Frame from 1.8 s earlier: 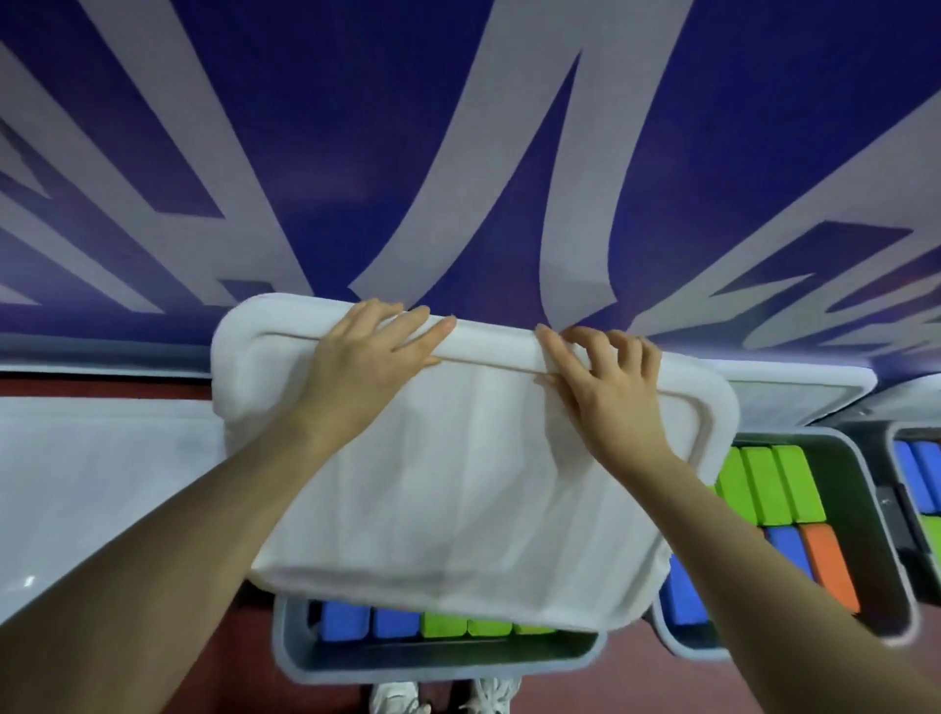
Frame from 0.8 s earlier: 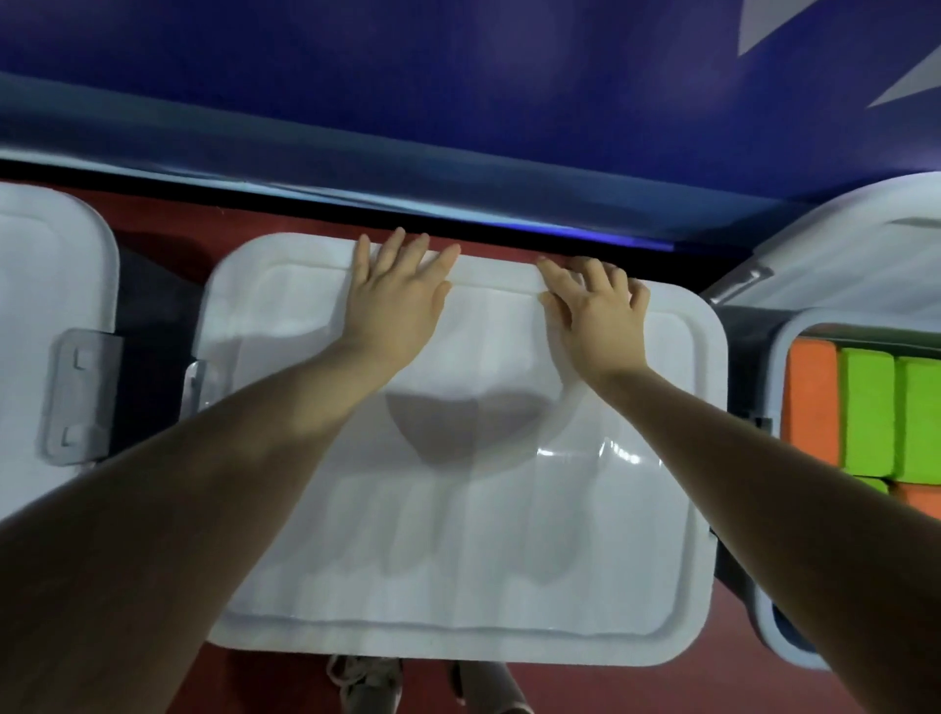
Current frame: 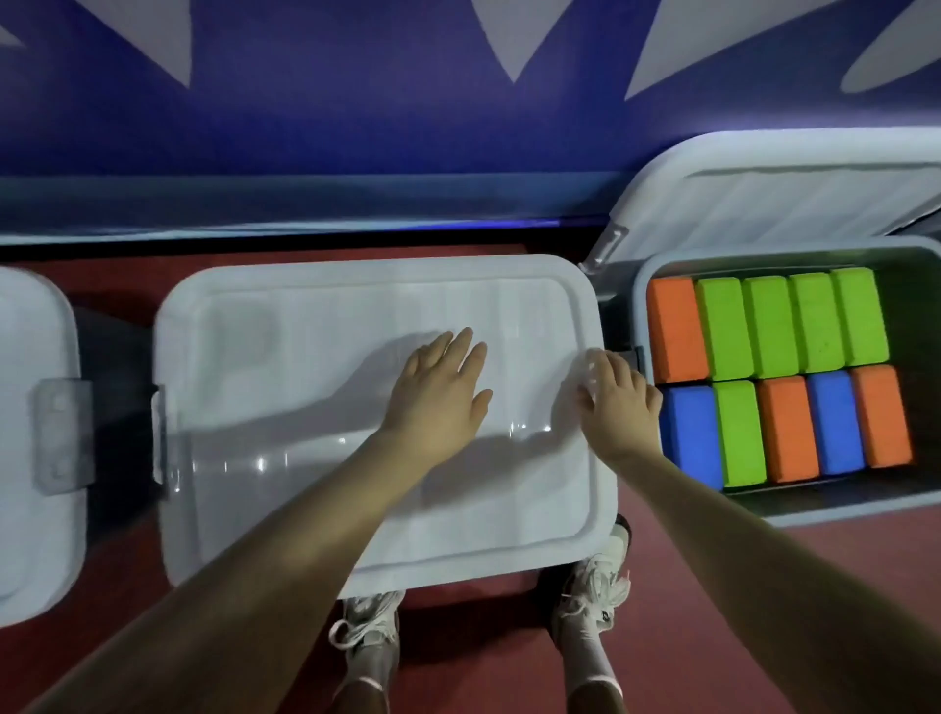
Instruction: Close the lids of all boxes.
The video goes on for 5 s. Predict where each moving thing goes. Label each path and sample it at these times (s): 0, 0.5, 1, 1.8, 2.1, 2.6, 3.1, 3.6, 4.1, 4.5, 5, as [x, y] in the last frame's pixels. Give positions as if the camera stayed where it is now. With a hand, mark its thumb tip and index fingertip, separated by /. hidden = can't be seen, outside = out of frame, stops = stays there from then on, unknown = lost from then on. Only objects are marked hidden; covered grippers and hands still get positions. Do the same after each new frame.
left hand: [477, 403]/[468, 365] [548, 429]/[533, 366] [569, 439]/[545, 353] [551, 454]/[546, 353] [547, 453]/[548, 352] [373, 428]/[363, 380] [170, 439]/[141, 390] [180, 432]/[153, 388] [180, 460]/[170, 416] [161, 463]/[167, 420] [306, 486]/[301, 449]
right hand: [584, 388]/[595, 351] [570, 396]/[587, 368] [569, 392]/[593, 339] [570, 394]/[593, 365] [575, 392]/[587, 361] [457, 415]/[456, 375] [201, 421]/[213, 377] [199, 416]/[194, 360] [227, 436]/[219, 382] [244, 435]/[224, 389] [444, 470]/[441, 428]

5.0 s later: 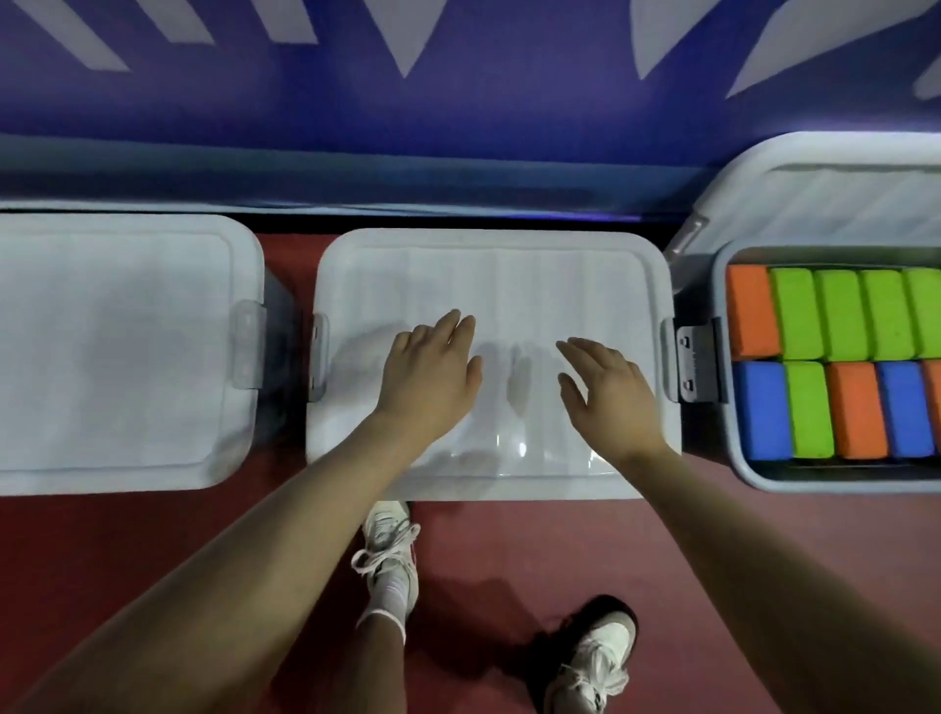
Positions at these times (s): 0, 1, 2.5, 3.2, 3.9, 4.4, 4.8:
white plastic box lid: [823, 199] [823, 199] [798, 218] [917, 165] outside outside [896, 384]
left hand: [469, 366]/[454, 350] outside [879, 185]/[912, 140] outside outside outside [911, 268]/[890, 248]
right hand: [565, 378]/[562, 346] outside outside outside outside outside outside

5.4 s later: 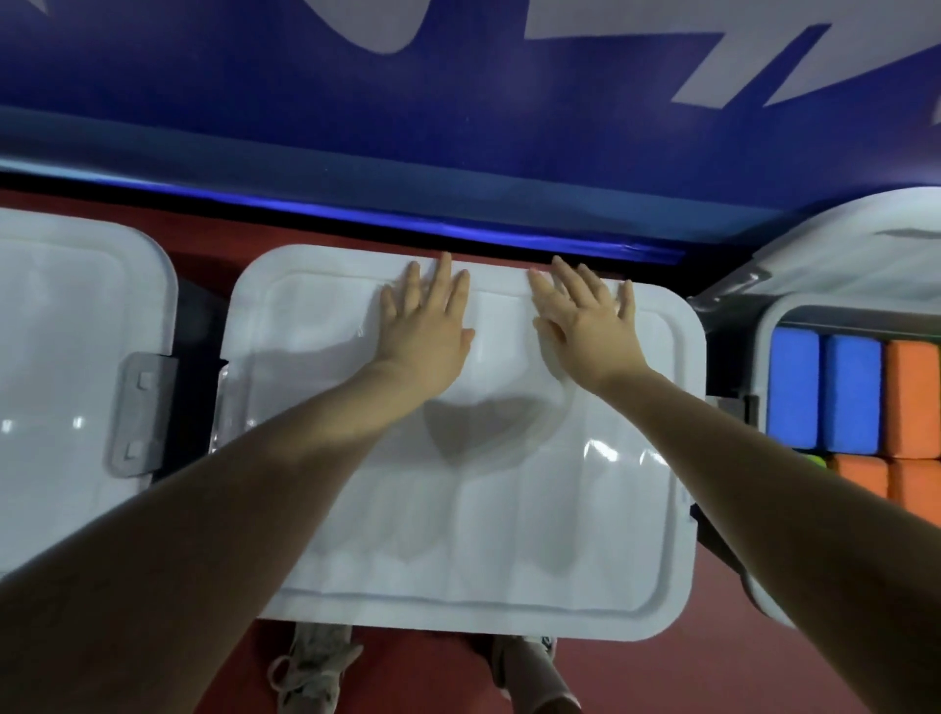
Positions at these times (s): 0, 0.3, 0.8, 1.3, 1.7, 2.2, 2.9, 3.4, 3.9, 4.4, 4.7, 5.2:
left hand: [466, 321]/[459, 259] [516, 390]/[518, 331] [646, 493]/[664, 403] [641, 495]/[660, 402] [628, 500]/[652, 409] [611, 499]/[650, 410] [247, 472]/[234, 417] [258, 446]/[233, 354] [258, 469]/[223, 417] [239, 457]/[236, 412] [227, 472]/[218, 426] [697, 640]/[668, 503]
right hand: [543, 308]/[537, 264] [635, 420]/[638, 378] [683, 464]/[689, 430] [677, 423]/[714, 377] [669, 450]/[702, 420] [683, 448]/[694, 425] [310, 455]/[327, 411] [288, 445]/[293, 383] [290, 447]/[291, 384] [314, 453]/[295, 395] [331, 457]/[320, 405] [873, 621]/[848, 529]

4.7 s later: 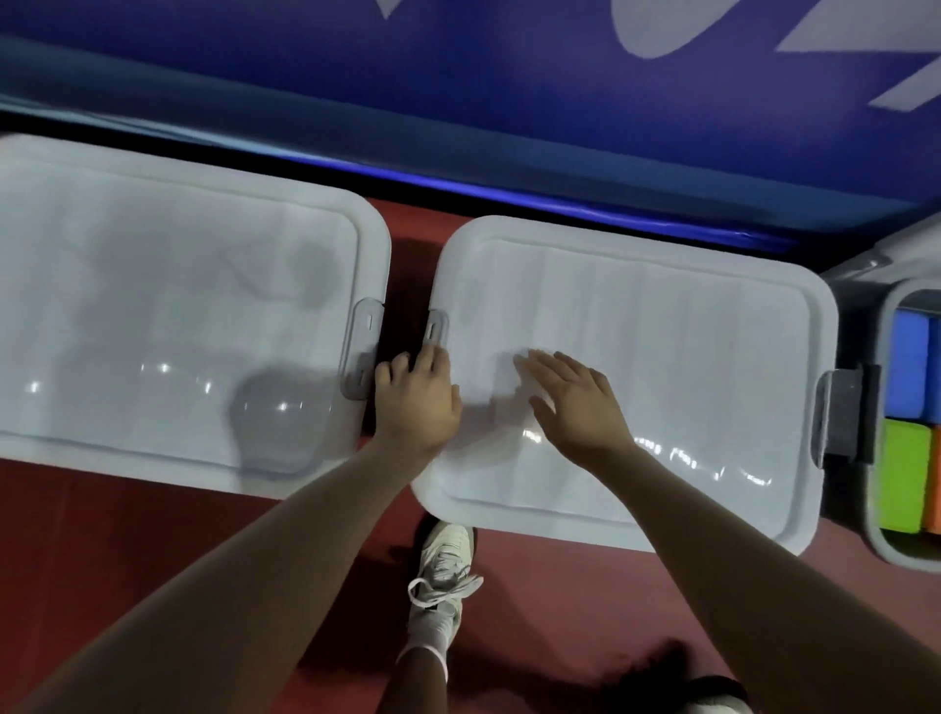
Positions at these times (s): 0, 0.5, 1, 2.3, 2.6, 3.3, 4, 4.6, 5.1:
white plastic box lid: [894, 253] [894, 253] [894, 253] [894, 253] [898, 259] outside outside outside outside
left hand: [446, 397]/[430, 362] outside/[935, 384] outside outside outside outside outside outside outside
right hand: [536, 389]/[523, 347] outside outside outside outside outside outside outside outside

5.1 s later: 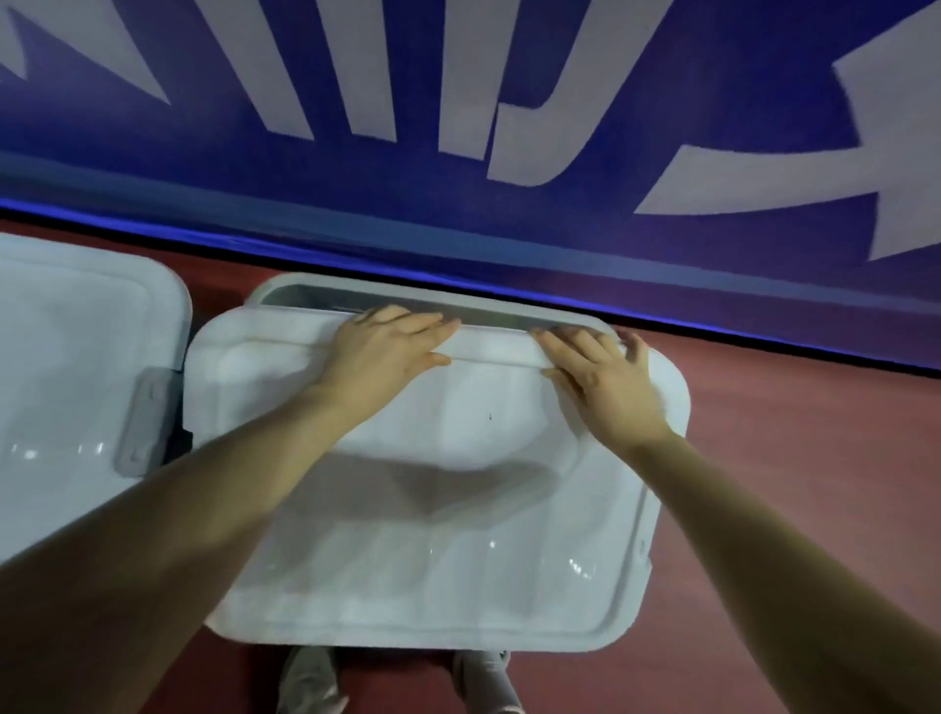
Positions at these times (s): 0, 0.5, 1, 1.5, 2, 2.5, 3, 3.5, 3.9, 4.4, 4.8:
white plastic box lid: [434, 478] [424, 446] stops
left hand: [445, 354]/[447, 329] [430, 325]/[439, 292] [474, 386]/[467, 339] [581, 481]/[591, 412] [581, 498]/[594, 414] [564, 499]/[594, 414] [517, 468]/[525, 406] [274, 458]/[262, 431] [232, 428]/[200, 365] [240, 424]/[224, 370] [239, 426]/[214, 368]
right hand: [552, 360]/[541, 327] [532, 319]/[522, 295] [555, 409]/[558, 382] [619, 467]/[650, 448] [620, 468]/[634, 452] [603, 483]/[630, 457] [590, 486]/[609, 463] [364, 465]/[373, 432] [272, 447]/[284, 387] stops

